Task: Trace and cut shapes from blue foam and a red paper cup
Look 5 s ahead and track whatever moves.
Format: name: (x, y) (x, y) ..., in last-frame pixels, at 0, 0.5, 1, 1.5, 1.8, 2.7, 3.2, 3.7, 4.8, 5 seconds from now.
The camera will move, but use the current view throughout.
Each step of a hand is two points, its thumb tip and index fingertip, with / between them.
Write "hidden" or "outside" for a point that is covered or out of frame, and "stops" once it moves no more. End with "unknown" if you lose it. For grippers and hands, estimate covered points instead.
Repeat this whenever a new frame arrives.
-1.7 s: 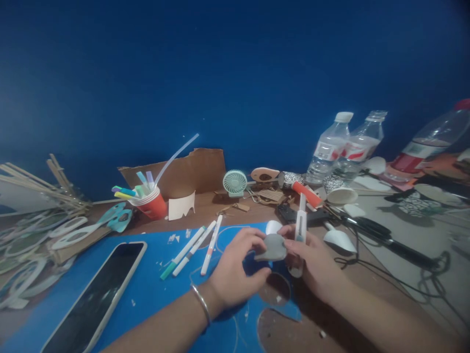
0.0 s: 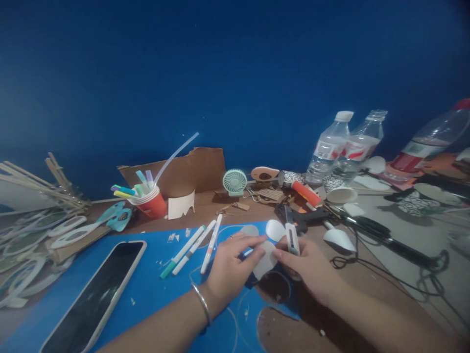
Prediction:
white utility knife: (292, 238) (294, 238) (294, 240) (297, 237) (300, 233) (310, 231) stops
white rounded foam cutout: (265, 259) (264, 259) (265, 265) (266, 254) (268, 248) (271, 233) stops
left hand: (264, 249)/(268, 239) (263, 248)/(268, 243) (265, 251)/(262, 253) (256, 241)/(257, 231) (258, 242)/(263, 235) (253, 239)/(254, 242) (252, 238)/(254, 238) (253, 241)/(255, 244) (243, 236)/(247, 243) (240, 237)/(244, 248)
right hand: (272, 248)/(280, 256) (272, 251)/(282, 259) (271, 254)/(280, 259) (276, 243)/(282, 251) (278, 239)/(285, 247) (283, 234)/(288, 239) stops

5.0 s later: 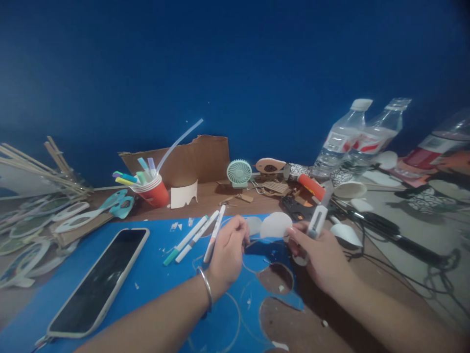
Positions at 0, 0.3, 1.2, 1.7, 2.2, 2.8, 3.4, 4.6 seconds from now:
white utility knife: (316, 224) (313, 224) (301, 237) (305, 230) (304, 233) (305, 232) (296, 248) (275, 267)
white rounded foam cutout: (275, 227) (273, 230) (266, 239) (237, 205) (228, 207) (228, 209) (228, 210) hidden
grayish rounded foam cutout: (253, 226) (253, 226) (253, 226) (253, 226) (253, 226) (253, 226) (250, 229) (236, 209)
curved paper cup piece: (279, 222) (279, 222) (279, 222) (279, 222) (279, 222) (279, 222) (278, 220) (270, 214)
white marker: (197, 236) (197, 236) (197, 236) (197, 236) (193, 233) (190, 229) (189, 233) (189, 233)
white marker with red print: (214, 233) (214, 233) (214, 233) (214, 233) (206, 226) (197, 219) stops
left hand: (244, 227)/(248, 238) (249, 226)/(251, 244) (273, 248)/(268, 224) (234, 210)/(242, 206) (221, 199)/(235, 211) (238, 225)/(247, 210) (248, 237)/(256, 219) (234, 218)/(231, 199)
right hand: (286, 228)/(291, 232) (283, 229)/(289, 234) (283, 232)/(282, 241) (287, 225)/(285, 227) (286, 228)/(285, 229) (288, 229)/(288, 231) (289, 236)/(285, 255) (277, 243)/(274, 268)

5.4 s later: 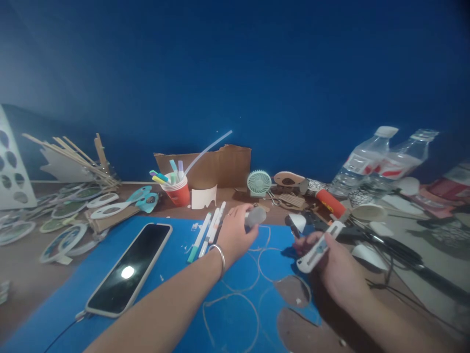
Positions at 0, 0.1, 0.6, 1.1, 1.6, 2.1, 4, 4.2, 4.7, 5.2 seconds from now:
white utility knife: (320, 247) (320, 248) (320, 248) (320, 248) (319, 248) (319, 248) hidden (284, 260) (282, 266) (282, 266)
grayish rounded foam cutout: (256, 217) (256, 217) (258, 220) (263, 222) (265, 222) (265, 222) (275, 247) (266, 241) (264, 245) (266, 246)
left hand: (254, 225)/(254, 208) (255, 226)/(254, 208) (254, 229)/(260, 210) (259, 230)/(263, 211) (262, 230)/(264, 212) (260, 230)/(264, 212) (274, 232)/(270, 226) (268, 227)/(268, 227) (267, 229)/(269, 233) (266, 229)/(270, 233)

